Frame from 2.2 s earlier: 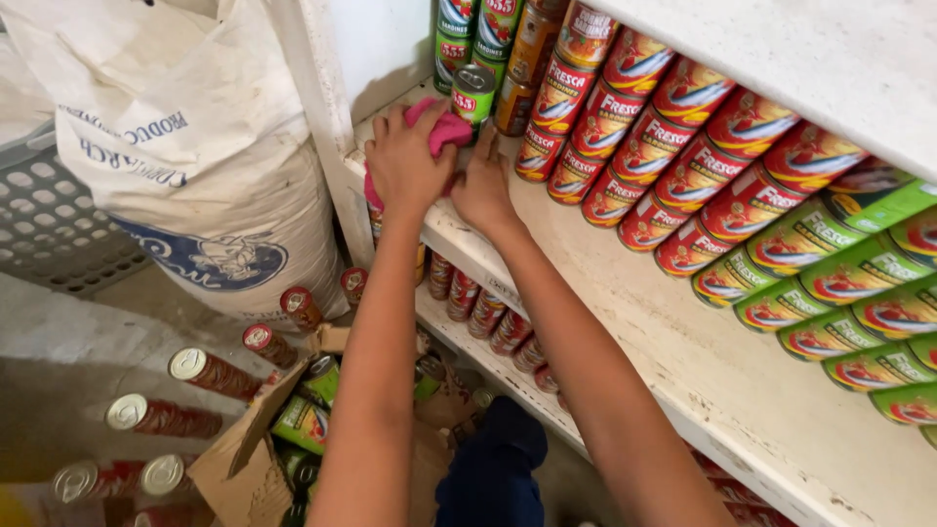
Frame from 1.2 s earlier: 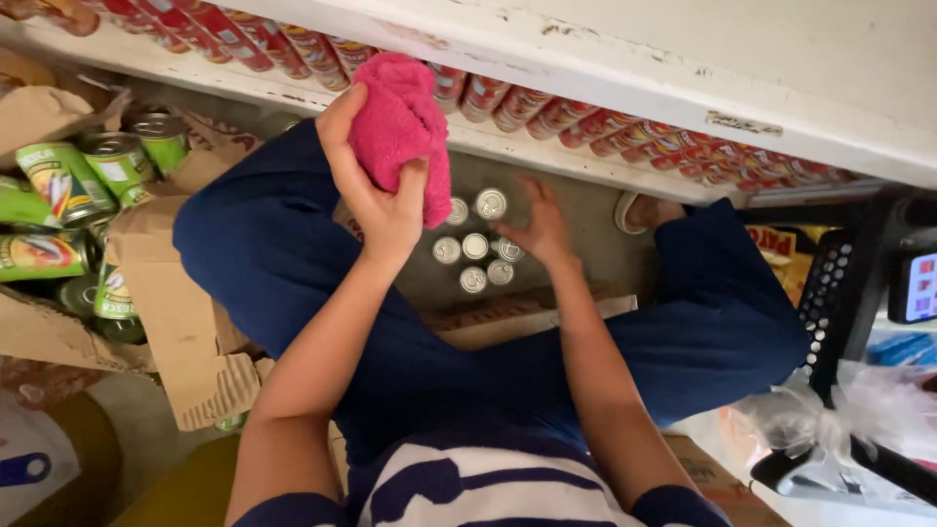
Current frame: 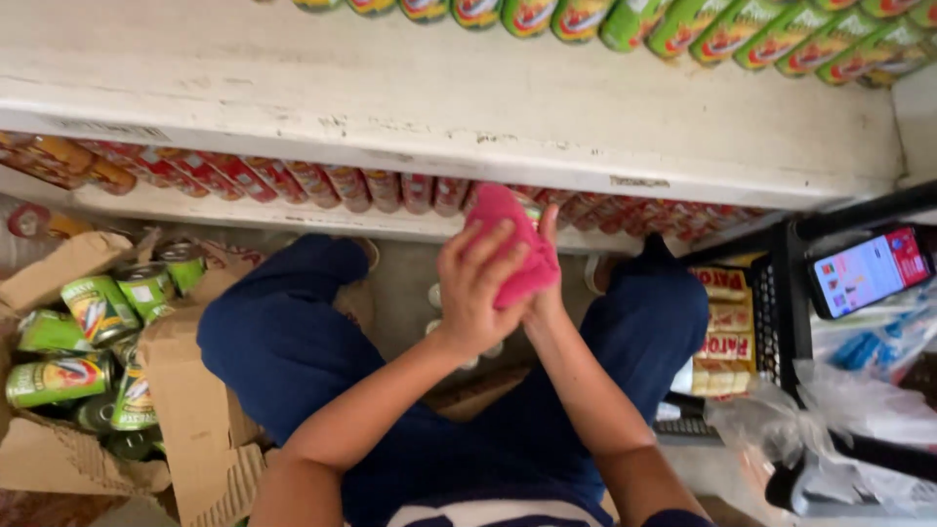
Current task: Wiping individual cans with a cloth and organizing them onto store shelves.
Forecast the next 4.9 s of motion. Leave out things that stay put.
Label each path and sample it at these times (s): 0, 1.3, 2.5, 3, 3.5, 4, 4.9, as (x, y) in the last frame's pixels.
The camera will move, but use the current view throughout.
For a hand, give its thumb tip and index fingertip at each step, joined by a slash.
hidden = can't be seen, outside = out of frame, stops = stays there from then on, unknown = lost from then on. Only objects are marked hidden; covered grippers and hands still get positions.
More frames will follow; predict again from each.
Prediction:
pink cloth: (515, 246) (499, 256) (476, 258) (489, 260) (492, 259) (487, 257) (478, 257)
green 555 sardine can: (529, 217) (521, 238) (508, 262) stops
left hand: (536, 284)/(525, 244) (512, 284)/(499, 247) (481, 251)/(458, 217) (498, 263)/(478, 225) (506, 272)/(485, 234) (501, 264)/(479, 227) (494, 261)/(472, 223)
right hand: (557, 213)/(493, 203) (545, 229)/(518, 208) (529, 235)/(497, 236) (525, 237)/(519, 221) (524, 235)/(499, 234) (527, 231)/(504, 231) (523, 237)/(528, 221)

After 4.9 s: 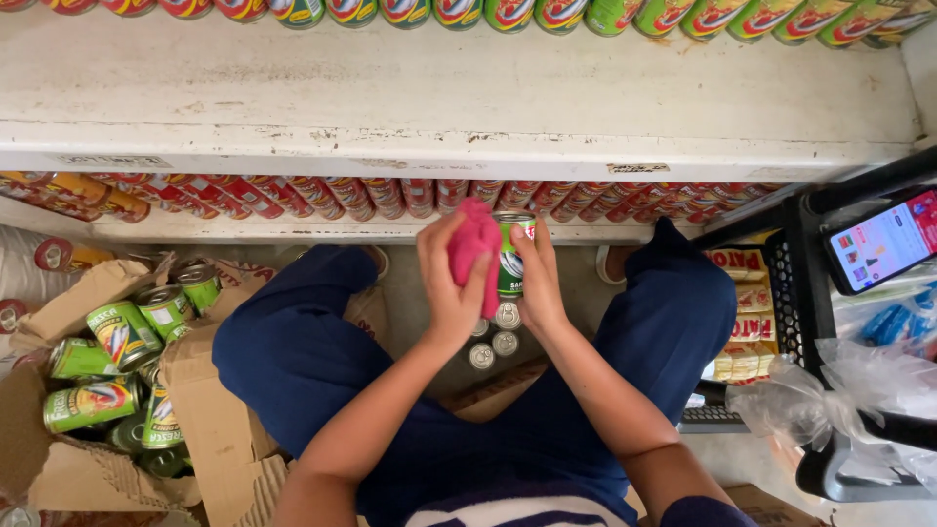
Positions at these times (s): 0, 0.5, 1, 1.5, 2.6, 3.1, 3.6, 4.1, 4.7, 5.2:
pink cloth: (474, 252) (471, 246) (472, 242) (494, 258) (513, 272) (491, 277) (473, 252) (497, 276) (502, 277) (494, 270)
green 555 sardine can: (512, 253) (512, 258) (514, 258) (522, 247) (527, 240) (535, 243) (531, 224) (540, 230) (546, 226) (545, 222)
left hand: (491, 255)/(465, 218) (484, 254)/(462, 218) (486, 250)/(470, 212) (510, 278)/(491, 248) (537, 306)/(535, 281) (507, 283)/(496, 231) (495, 262)/(453, 218) (513, 286)/(490, 248) (517, 290)/(505, 261) (509, 282)/(497, 248)
right hand: (521, 229)/(527, 212) (533, 225)/(506, 228) (527, 227)/(502, 226) (547, 212)/(508, 217) (552, 213)/(514, 223) (550, 227)/(540, 202) (565, 208)/(526, 196) (573, 205)/(540, 202) (576, 205)/(548, 199) (568, 204)/(537, 196)

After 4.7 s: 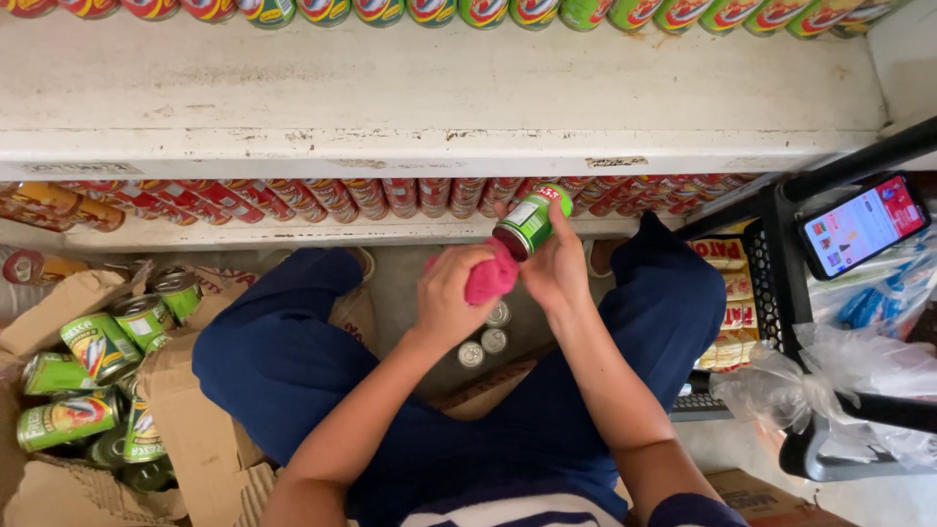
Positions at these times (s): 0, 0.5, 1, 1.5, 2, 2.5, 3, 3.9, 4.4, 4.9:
pink cloth: (488, 274) (483, 266) (481, 272) (464, 266) (449, 253) (447, 254) (455, 263) (453, 268) (452, 282) (473, 287)
green 555 sardine can: (531, 221) (530, 218) (526, 221) (523, 222) (500, 247) (498, 255) (503, 254) (502, 248) (505, 247) (509, 241)
left hand: (503, 287)/(491, 257) (495, 279)/(483, 245) (493, 281)/(479, 246) (478, 281)/(465, 244) (461, 255)/(434, 215) (461, 267)/(438, 226) (461, 279)/(443, 232) (460, 287)/(451, 243) (464, 297)/(458, 252) (485, 307)/(478, 265)
right hand: (561, 200)/(533, 194) (553, 199)/(522, 192) (547, 203)/(516, 200) (542, 204)/(510, 201) (497, 267)/(492, 220) (498, 274)/(486, 231) (501, 275)/(487, 230) (504, 269)/(485, 232) stops

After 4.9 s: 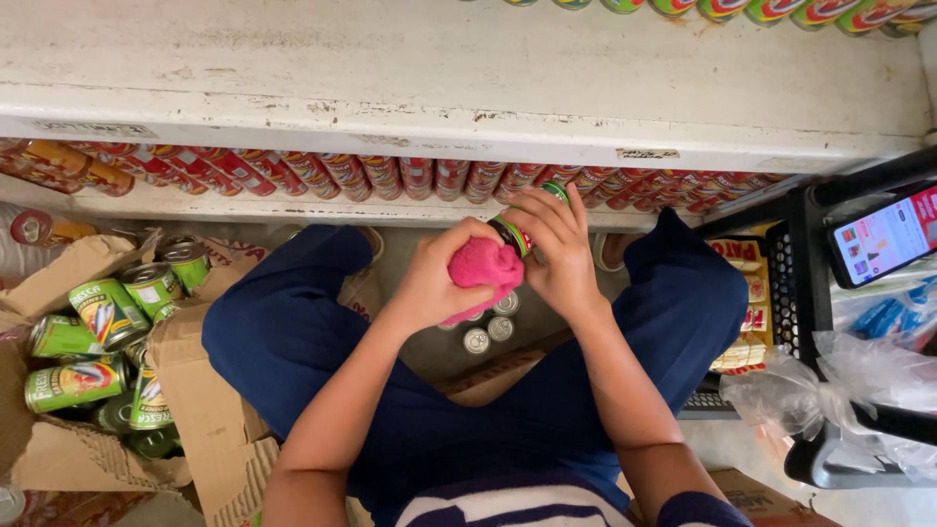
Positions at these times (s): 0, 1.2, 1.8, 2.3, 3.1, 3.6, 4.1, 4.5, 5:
pink cloth: (485, 269) (463, 73) (474, 63) stops
green 555 sardine can: (527, 222) (579, 221) outside hidden outside outside outside hidden hidden
left hand: (500, 289)/(494, 246) (551, 132)/(552, 52) (184, 207)/(73, 167) outside outside outside outside outside (325, 186)/(308, 161)
right hand: (524, 247)/(507, 214) (528, 225)/(589, 181) (112, 199)/(97, 70) outside outside outside outside outside (388, 245)/(381, 230)

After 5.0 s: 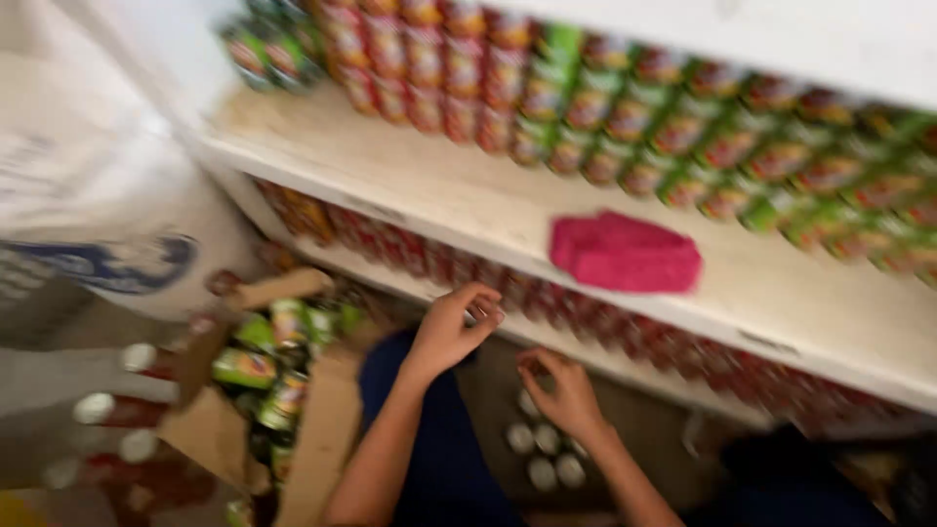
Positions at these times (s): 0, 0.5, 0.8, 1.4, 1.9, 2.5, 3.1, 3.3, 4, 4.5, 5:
pink cloth: (625, 253) (625, 253) (625, 253) (669, 375) (632, 379) (657, 414) (633, 404) (631, 400) (622, 410) (633, 396) (636, 390)
green 555 sardine can: (614, 473) (614, 473) (640, 451) (715, 386) (656, 404) (683, 398) (671, 415) (668, 420) stops
left hand: (498, 314)/(492, 296) (587, 437)/(595, 410) (662, 416)/(668, 406) (696, 401)/(673, 345) (649, 383)/(634, 344) (671, 428)/(654, 382) (658, 409)/(640, 372) (657, 407)/(640, 369) (644, 406)/(625, 370) (652, 410)/(635, 365) (647, 417)/(647, 372)
right hand: (521, 372)/(520, 359) (634, 490)/(643, 446) (618, 490)/(626, 450) (706, 402)/(690, 373) (682, 398)/(654, 378) (695, 408)/(667, 387) (698, 409)/(669, 390) (695, 409)/(668, 392) (679, 408)/(682, 385) (703, 411)/(674, 392) (699, 407)/(679, 384)

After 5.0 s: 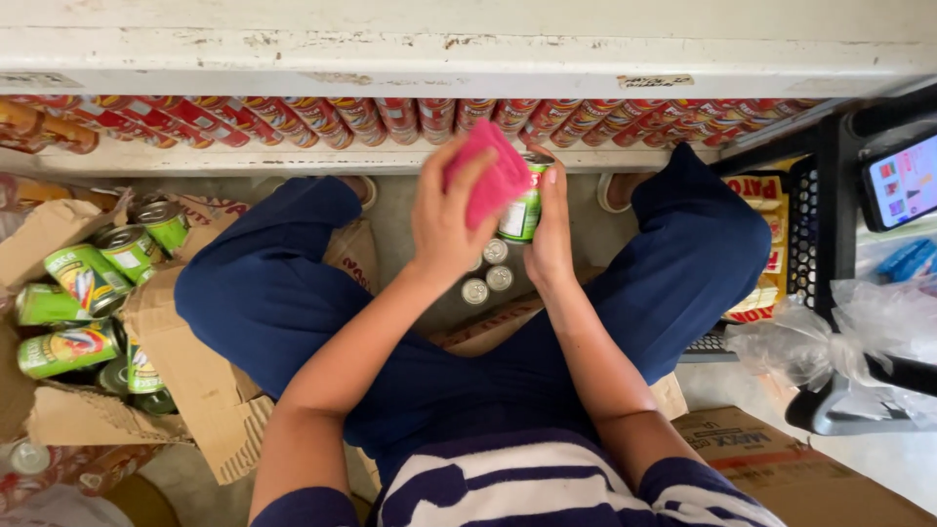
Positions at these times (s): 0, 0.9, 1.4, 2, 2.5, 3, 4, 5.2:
pink cloth: (490, 173) (515, 198) (516, 207) (519, 203) (526, 218) (520, 232) (527, 225) (485, 162)
green 555 sardine can: (524, 199) (544, 173) (523, 172) (521, 177) (520, 181) (525, 185) (525, 184) (523, 205)
left hand: (503, 205)/(488, 154) (522, 230)/(531, 186) (529, 244)/(536, 198) (536, 235)/(535, 190) (542, 254)/(546, 209) (536, 261)/(543, 234) (541, 255)/(552, 225) (509, 193)/(488, 145)
right hand: (556, 171)/(534, 150) (560, 160)/(524, 159) (552, 161)/(517, 158) (557, 165)/(522, 161) (554, 171)/(517, 167) (561, 168)/(521, 172) (558, 171)/(524, 175) (546, 173)/(517, 171)

